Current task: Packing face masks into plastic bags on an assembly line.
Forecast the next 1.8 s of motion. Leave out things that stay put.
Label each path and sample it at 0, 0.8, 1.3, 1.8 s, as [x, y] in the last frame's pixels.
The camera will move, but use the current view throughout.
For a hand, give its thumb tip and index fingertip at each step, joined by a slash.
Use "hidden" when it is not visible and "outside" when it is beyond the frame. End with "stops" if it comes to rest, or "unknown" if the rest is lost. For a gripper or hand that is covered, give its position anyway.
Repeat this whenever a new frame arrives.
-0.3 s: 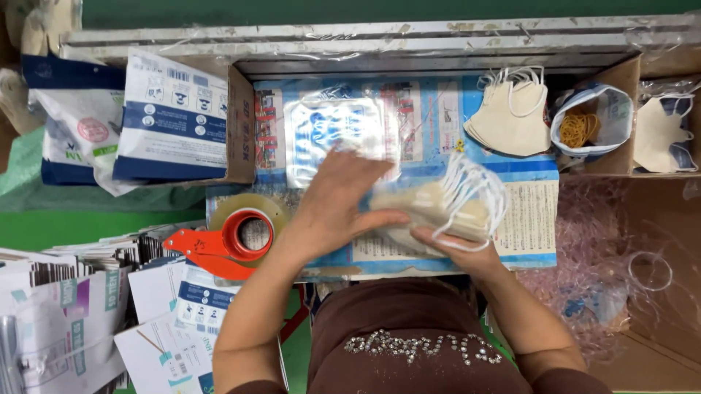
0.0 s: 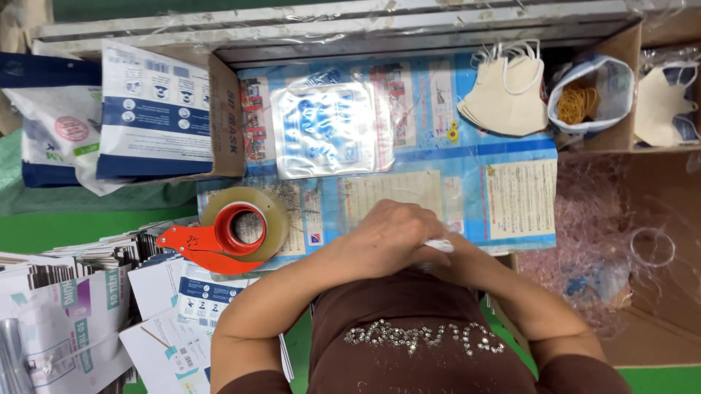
stack of cream face masks in clear plastic bag: [436, 250] [421, 226] [430, 257] [438, 244]
left hand: [443, 263]/[455, 232] [411, 214]/[401, 208] [420, 239]/[419, 189] [419, 226]/[420, 173]
right hand: [416, 257]/[409, 234] [458, 205]/[463, 198] [432, 201]/[435, 186] [535, 151]/[543, 146]

